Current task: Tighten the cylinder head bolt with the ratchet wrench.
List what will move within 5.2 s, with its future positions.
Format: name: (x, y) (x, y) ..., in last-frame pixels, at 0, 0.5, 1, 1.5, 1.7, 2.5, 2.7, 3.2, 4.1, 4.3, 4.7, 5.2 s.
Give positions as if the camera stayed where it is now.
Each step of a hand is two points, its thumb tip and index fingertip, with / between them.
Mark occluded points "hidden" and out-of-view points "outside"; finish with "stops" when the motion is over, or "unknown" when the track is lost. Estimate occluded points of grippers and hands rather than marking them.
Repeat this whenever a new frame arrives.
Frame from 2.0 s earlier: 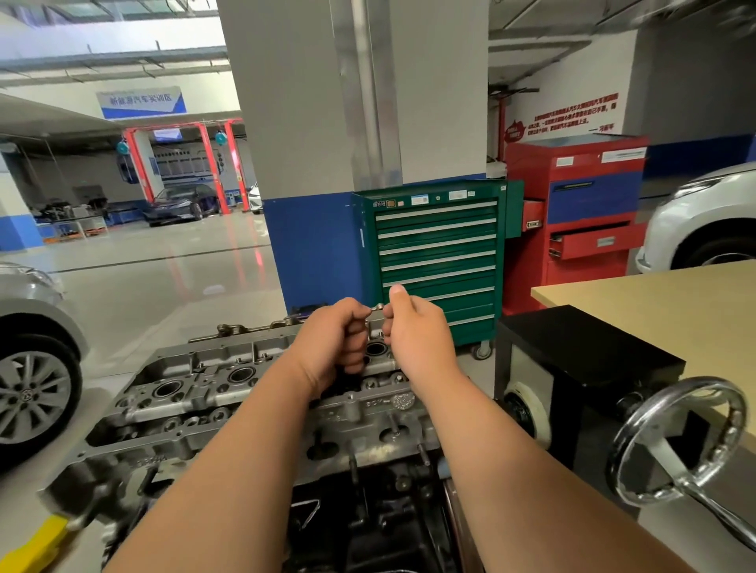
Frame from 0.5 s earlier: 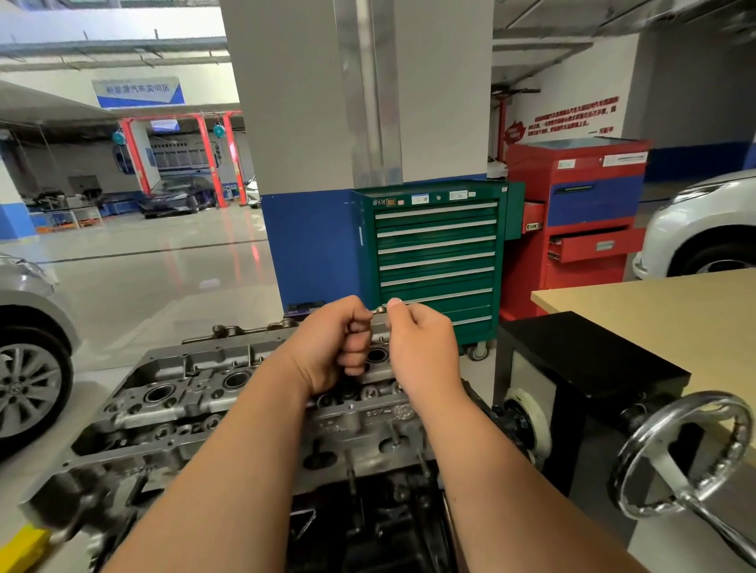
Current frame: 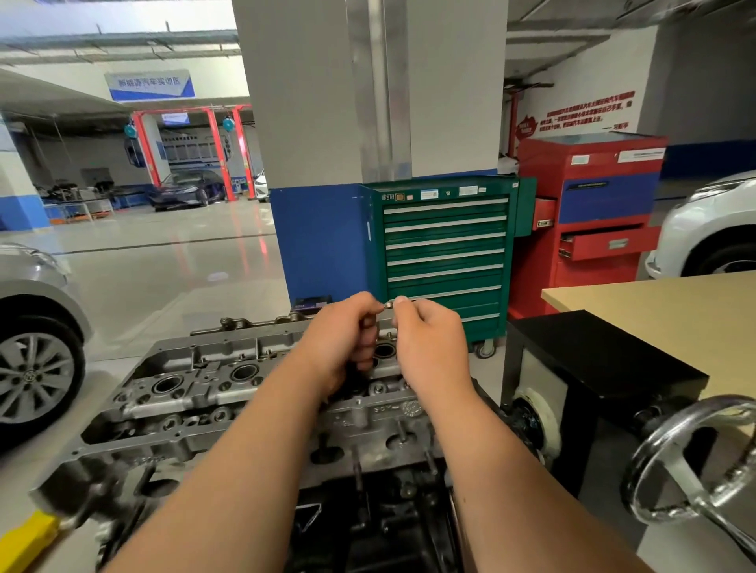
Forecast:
long chrome and black socket bit: (385, 310) (368, 314) (351, 318) (355, 319) (375, 341) (355, 320) (357, 370) (363, 361) (374, 345) (378, 345) (354, 347) (354, 347)
left hand: (375, 308)/(368, 327) (371, 310)/(370, 329) (372, 308)/(372, 322) (378, 298)/(368, 313) (373, 310)/(361, 330) (379, 306)/(374, 319) (371, 313)/(353, 321) (374, 314)/(361, 327) (374, 313)/(364, 323) (374, 307)/(361, 324) (513, 302)/(495, 279) outside
right hand: (399, 295)/(407, 334) (386, 307)/(382, 329) (389, 308)/(393, 329) (378, 314)/(396, 325) (389, 307)/(397, 329) (383, 316)/(388, 333) (387, 310)/(388, 331) (387, 309)/(391, 330) (392, 309)/(392, 331) (387, 308)/(394, 329) (499, 308)/(491, 316) outside

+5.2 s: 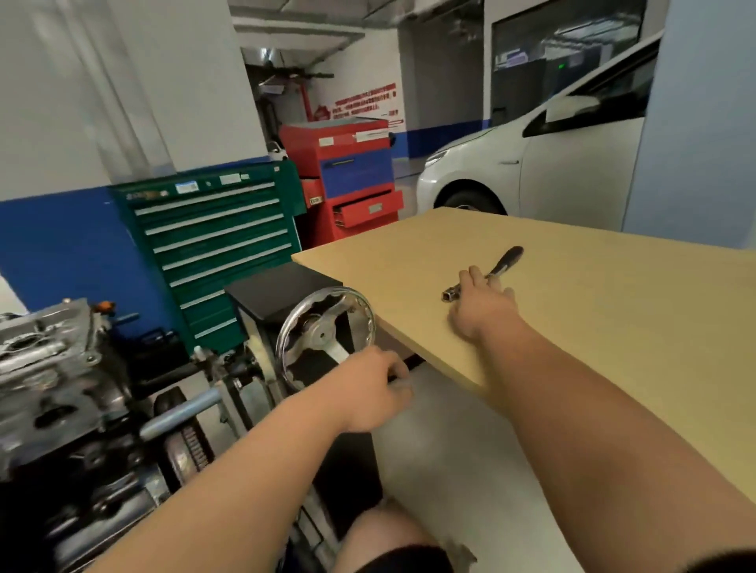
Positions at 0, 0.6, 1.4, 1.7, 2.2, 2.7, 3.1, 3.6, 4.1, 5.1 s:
ratchet wrench with black and red handle: (496, 272) (479, 280) (472, 323) (314, 349) (92, 260) (94, 271) (97, 272) (90, 285) (76, 277) (131, 286)
left hand: (411, 386)/(404, 368) (440, 359)/(435, 351) (354, 348)/(331, 331) (190, 296)/(208, 334) outside outside outside outside outside outside
right hand: (461, 301)/(466, 275) (473, 298)/(469, 281) (406, 309)/(432, 333) (196, 360)/(211, 355) outside outside outside outside outside outside

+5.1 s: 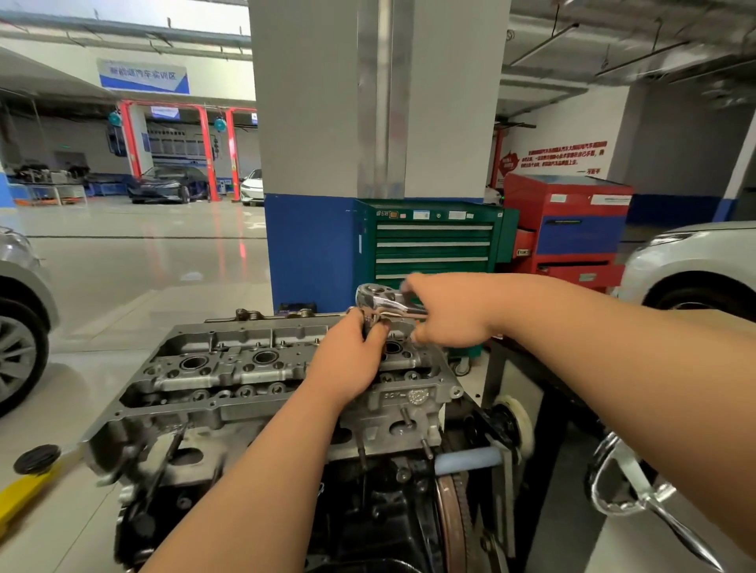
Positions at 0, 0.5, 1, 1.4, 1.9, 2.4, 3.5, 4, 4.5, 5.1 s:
ratchet wrench with black and red handle: (455, 319) (461, 359) (451, 325) (451, 318) (434, 286) (453, 313) (457, 334) (429, 282) (380, 273) (395, 281)
left hand: (384, 317)/(382, 330) (382, 317)/(395, 334) (387, 316)/(385, 337) (396, 311)/(395, 337) (394, 317)/(386, 337) (381, 314)/(388, 331) (373, 315)/(384, 317) stops
right hand: (412, 335)/(410, 305) (430, 351)/(441, 364) (382, 290)/(412, 327) (386, 288)/(416, 322) (440, 288)/(442, 288) (463, 305)/(469, 308) (433, 334)/(440, 314) (413, 288)/(414, 284) (379, 290)/(377, 293) (384, 293)/(385, 297)

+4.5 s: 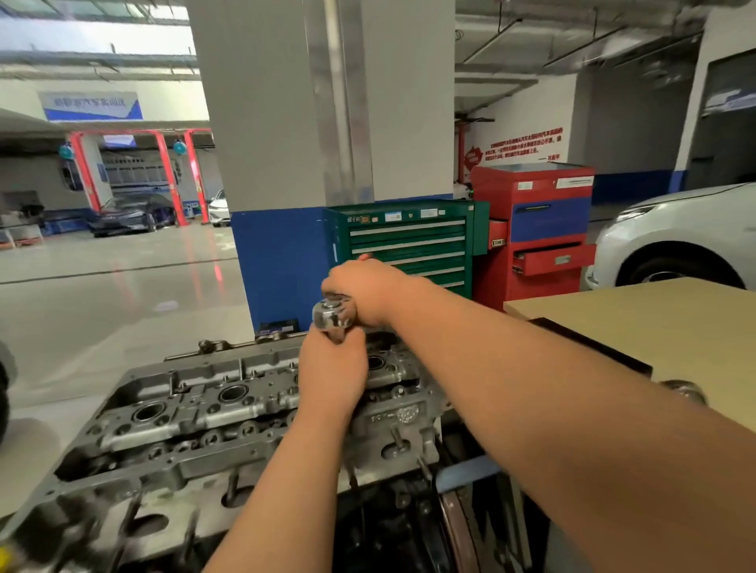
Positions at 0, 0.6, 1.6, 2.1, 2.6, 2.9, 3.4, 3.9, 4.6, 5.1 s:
ratchet wrench with black and red handle: (351, 284) (368, 290) (467, 338) (383, 284) (449, 307) (372, 281) (391, 291) (470, 353) (469, 335) (451, 313)
left hand: (356, 334)/(357, 333) (356, 332)/(356, 329) (351, 328)/(332, 315) (358, 267)/(340, 304) (370, 276)/(370, 303) (354, 292)/(349, 293) (351, 291)/(358, 300) (325, 297)/(357, 332) (335, 302)/(356, 324) (345, 301)/(353, 330)
right hand: (352, 302)/(350, 305) (358, 304)/(359, 308) (403, 345)/(400, 314) (373, 298)/(379, 299) (406, 310)/(399, 310) (362, 297)/(360, 300) (376, 299)/(379, 306) (401, 330)/(392, 315) (405, 329)/(413, 327) (394, 322)/(411, 318)

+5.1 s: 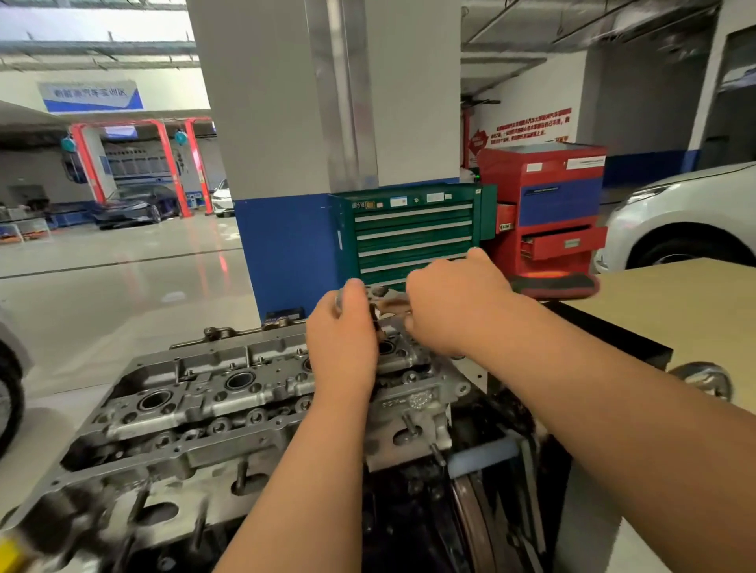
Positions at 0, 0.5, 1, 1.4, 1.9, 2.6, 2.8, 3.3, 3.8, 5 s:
ratchet wrench with black and red handle: (467, 295) (350, 273) (403, 280) (484, 307) (401, 270) (407, 274) (494, 346) (404, 271) (361, 274) (481, 329)
long chrome and black socket bit: hidden hidden hidden hidden hidden hidden hidden hidden (346, 317) (358, 344)
left hand: (355, 284)/(364, 314) (367, 277)/(369, 312) (363, 275)/(376, 319) (346, 283)/(377, 315) (358, 282)/(368, 327) (364, 287)/(372, 332) (319, 296)/(354, 323) (380, 286)/(379, 313) (365, 283)/(370, 312) (378, 350)/(357, 351)
right hand: (406, 305)/(424, 301) (342, 287)/(332, 290) (391, 284)/(382, 281) (414, 332)/(427, 301) (387, 285)/(386, 284) (378, 299)/(377, 291) (416, 353)/(409, 313) (386, 288)/(388, 286) (358, 291)/(352, 292) (413, 335)/(421, 317)

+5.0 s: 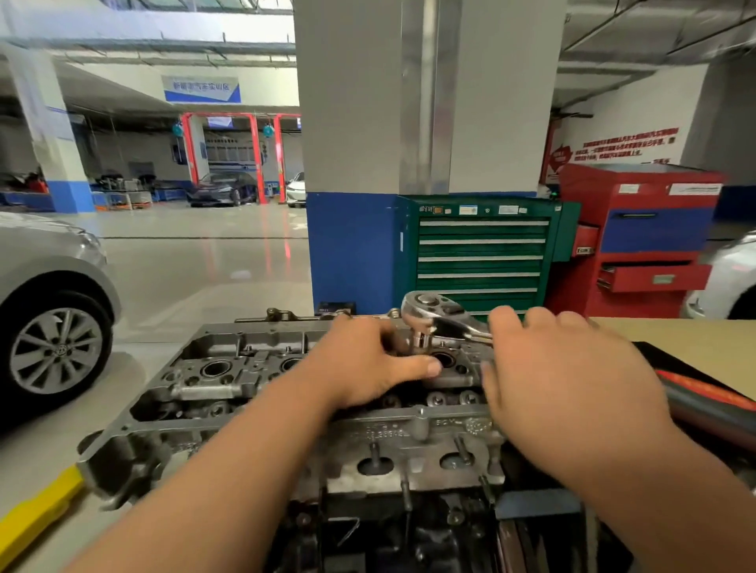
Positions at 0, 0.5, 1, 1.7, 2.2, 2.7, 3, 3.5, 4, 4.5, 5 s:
ratchet wrench with black and red handle: (567, 360) (443, 281) (496, 304) (446, 283) (527, 312) (588, 382) (459, 288) (517, 311) (475, 285) (454, 287) (411, 317)
long chrome and black socket bit: (419, 352) (413, 356) (419, 356) (410, 357) (415, 358) (415, 370) (416, 358) (419, 362) (421, 367) (414, 364) (344, 375)
left hand: (438, 362)/(414, 358) (333, 346)/(327, 347) (287, 329)/(283, 321) (281, 345)/(273, 359) (294, 341)/(281, 347) (315, 347)/(315, 348) (314, 347)/(314, 348) (315, 339)/(310, 342) (318, 341)/(309, 349) (315, 341)/(309, 345) (292, 332)/(298, 347)
right hand: (482, 352)/(494, 335) (413, 302)/(420, 296) (471, 302)/(474, 306) (419, 303)/(421, 297) (483, 307)/(490, 313) (468, 366)/(485, 333) (432, 306)/(445, 303) (475, 306)/(483, 312) (450, 300)/(454, 304) (378, 332)/(409, 319) (325, 326)/(354, 324)

